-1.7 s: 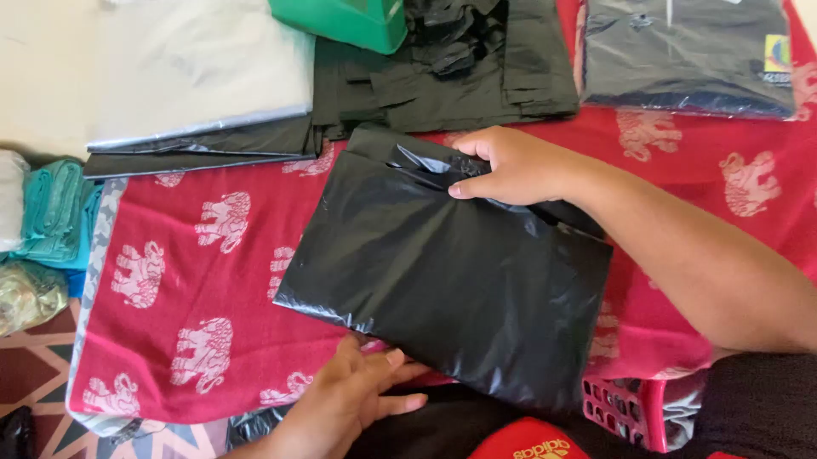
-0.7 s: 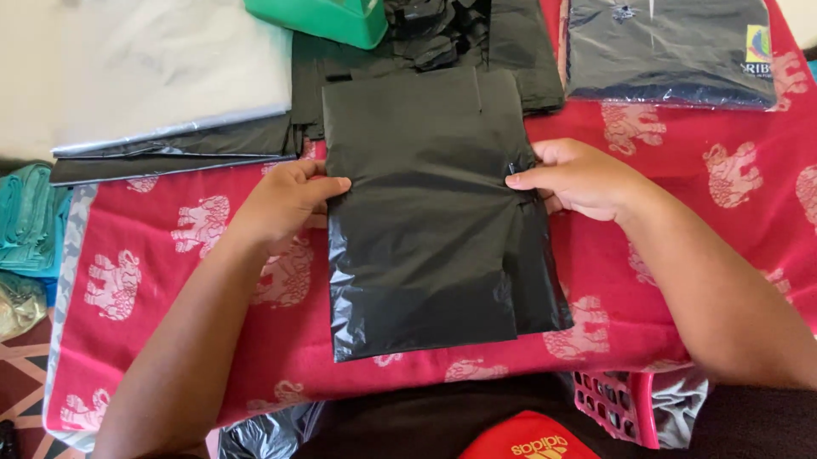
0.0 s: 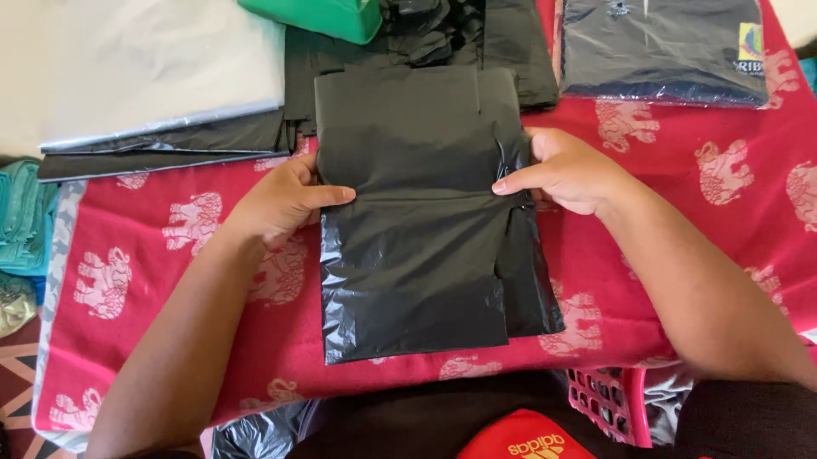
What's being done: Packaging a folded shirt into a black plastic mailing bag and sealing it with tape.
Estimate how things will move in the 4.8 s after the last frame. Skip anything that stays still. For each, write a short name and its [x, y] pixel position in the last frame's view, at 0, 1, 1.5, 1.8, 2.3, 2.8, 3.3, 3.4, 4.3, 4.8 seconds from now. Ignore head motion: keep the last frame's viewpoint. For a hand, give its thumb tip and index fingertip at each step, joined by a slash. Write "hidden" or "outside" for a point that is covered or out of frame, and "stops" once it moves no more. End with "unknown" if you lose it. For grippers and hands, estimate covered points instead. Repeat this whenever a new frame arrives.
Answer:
black plastic bag package: [429, 214] [421, 210] [420, 210] [424, 213] [432, 233] [428, 264] [429, 262] [430, 235] [429, 172] [424, 171]
left hand: [363, 197]/[359, 167] [345, 163]/[332, 133] [345, 160]/[331, 128] [345, 171]/[326, 138] [342, 237]/[358, 203] [385, 366]/[379, 310] [375, 302]/[380, 298] [379, 265]/[384, 265] [435, 199]/[441, 110] [427, 159]/[420, 87]
right hand: [494, 201]/[482, 157] [495, 175]/[504, 118] [487, 148]/[509, 96] [489, 154]/[508, 124] [511, 204]/[507, 150] [519, 280]/[492, 285] [490, 299]/[482, 284] [503, 251]/[482, 250] [453, 215]/[443, 210] [461, 216]/[442, 205]

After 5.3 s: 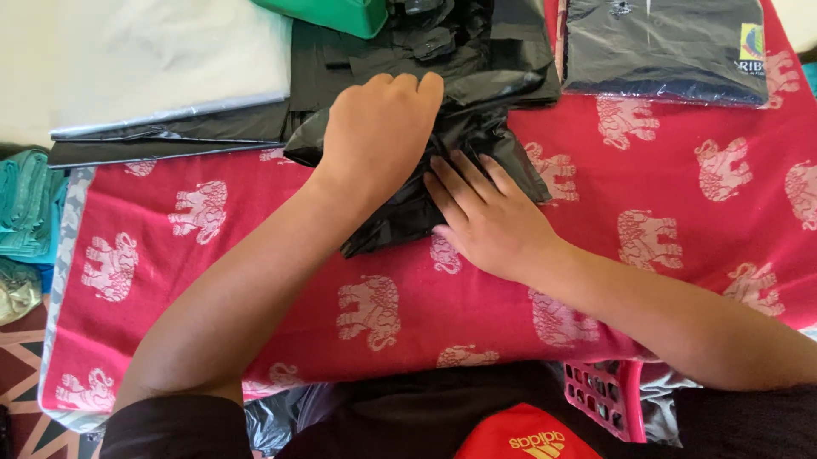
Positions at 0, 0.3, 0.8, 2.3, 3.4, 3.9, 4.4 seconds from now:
black plastic bag package: [428, 153] [431, 145] [431, 154] [410, 168] [415, 165] [416, 158] [417, 155]
left hand: [411, 109]/[419, 111] [424, 128]/[426, 137] [431, 180]/[436, 113] [446, 209]/[459, 183] [406, 220]/[419, 150] [399, 218]/[416, 153] [381, 209]/[415, 162]
right hand: [435, 230]/[429, 179] [421, 237]/[434, 173] [446, 227]/[451, 191] [447, 215]/[420, 135] [450, 232]/[419, 158] [457, 213]/[419, 149] [446, 227]/[422, 150]

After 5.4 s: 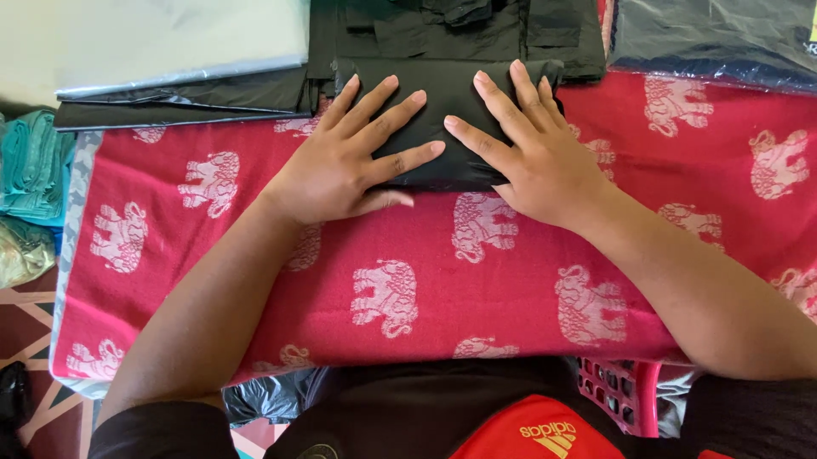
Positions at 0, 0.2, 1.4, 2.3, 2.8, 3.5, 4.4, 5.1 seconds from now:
left hand: [419, 202]/[441, 147] [414, 160]/[444, 153] [371, 167]/[413, 167] [363, 163]/[412, 175] [367, 171]/[413, 181] [364, 171]/[410, 171] [445, 154]/[430, 65] [442, 180]/[440, 80]
right hand: [506, 153]/[450, 123] [507, 151]/[452, 123] [499, 153]/[458, 165] [491, 166]/[451, 176] [496, 165]/[456, 175] [492, 167]/[455, 160] [484, 132]/[485, 78] [441, 185]/[444, 87]

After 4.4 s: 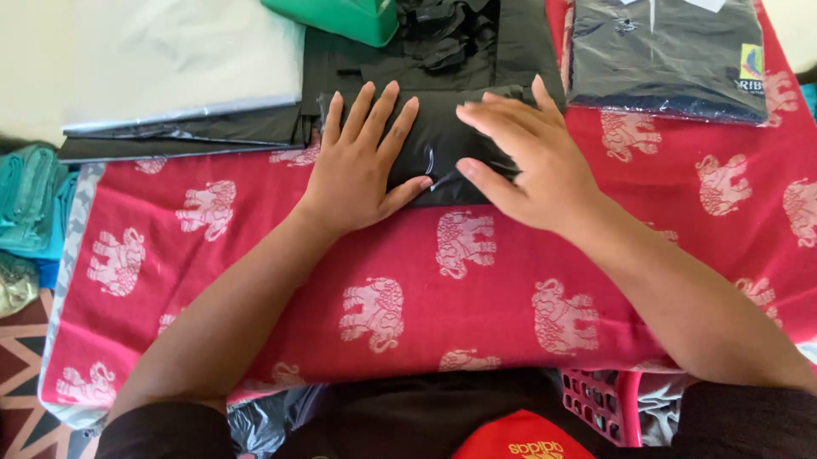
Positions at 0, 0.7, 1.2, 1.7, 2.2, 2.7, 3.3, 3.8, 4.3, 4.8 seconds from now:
left hand: [431, 179]/[416, 103] [429, 203]/[425, 115] [425, 210]/[425, 112] [419, 199]/[430, 129] [403, 200]/[428, 128] [406, 177]/[437, 144] [401, 210]/[385, 197] [418, 193]/[438, 157] [414, 188]/[421, 135] [415, 173]/[400, 106]
right hand: [465, 159]/[464, 113] [428, 209]/[429, 121] [432, 212]/[430, 119] [424, 206]/[433, 120] [451, 193]/[418, 150] [443, 191]/[416, 189] [448, 200]/[429, 193] [449, 208]/[441, 203] [441, 173]/[438, 113] [439, 177]/[426, 126]

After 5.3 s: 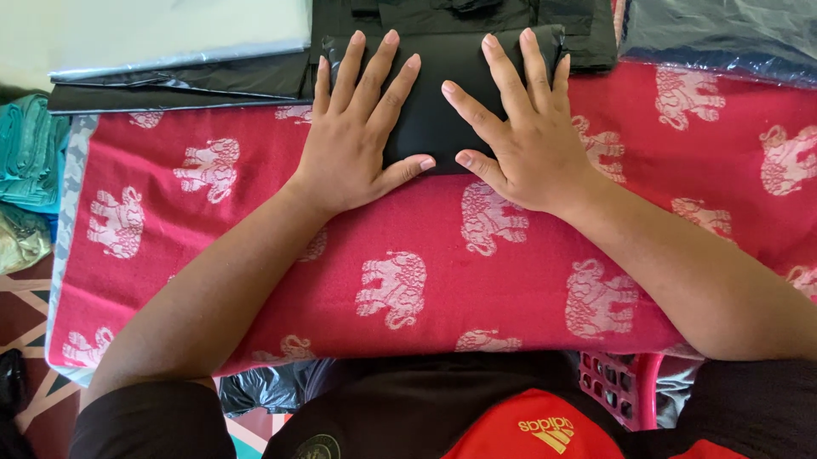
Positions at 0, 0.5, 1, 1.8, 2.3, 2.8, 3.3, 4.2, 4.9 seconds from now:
black plastic bag package: [442, 103] [445, 105] [448, 103] [449, 96] [450, 96] [450, 94] [446, 91] stops
left hand: [439, 161]/[417, 61] [442, 170]/[445, 94] [439, 182]/[447, 144] [426, 159]/[437, 155] [434, 160]/[431, 162] [436, 158]/[428, 162] [429, 153]/[420, 160] [389, 161]/[375, 152] [357, 154]/[346, 131]
right hand: [452, 154]/[444, 86] [448, 162]/[446, 87] [446, 182]/[433, 140] [461, 161]/[452, 151] [463, 158]/[464, 156] [460, 150]/[464, 158] [461, 147]/[471, 157] [479, 148]/[482, 155] [473, 140]/[490, 153]

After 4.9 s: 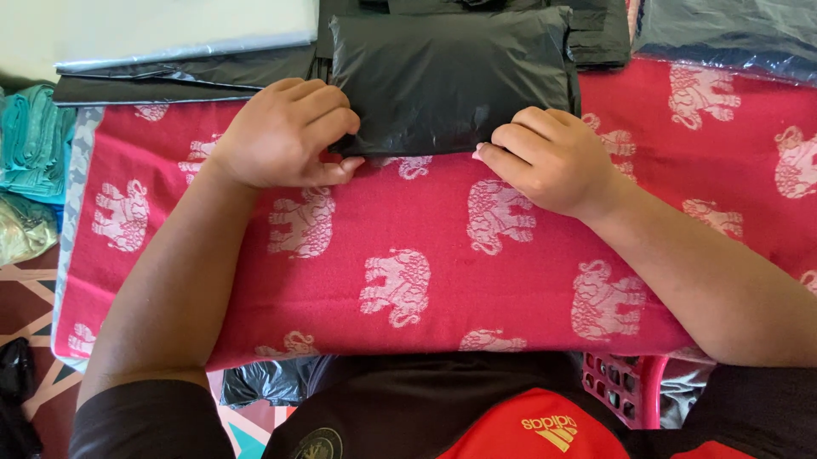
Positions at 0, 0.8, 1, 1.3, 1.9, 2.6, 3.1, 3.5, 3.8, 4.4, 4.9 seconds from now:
left hand: [362, 153]/[351, 129] [342, 147]/[337, 124] [342, 150]/[338, 129] [339, 146]/[321, 138] [342, 140]/[317, 139] [344, 137]/[315, 141] [342, 139]/[317, 141] [351, 141]/[323, 138] [341, 127]/[314, 138] [351, 129]/[339, 111] [418, 130]/[436, 116]
right hand: [479, 139]/[496, 152] [478, 139]/[496, 153] [483, 149]/[487, 150] [485, 146]/[493, 149] [493, 144]/[502, 147] [493, 146]/[500, 146] [493, 146]/[501, 147] [493, 147]/[500, 148] [496, 145]/[500, 147] [494, 136]/[503, 140] [498, 134]/[504, 143]

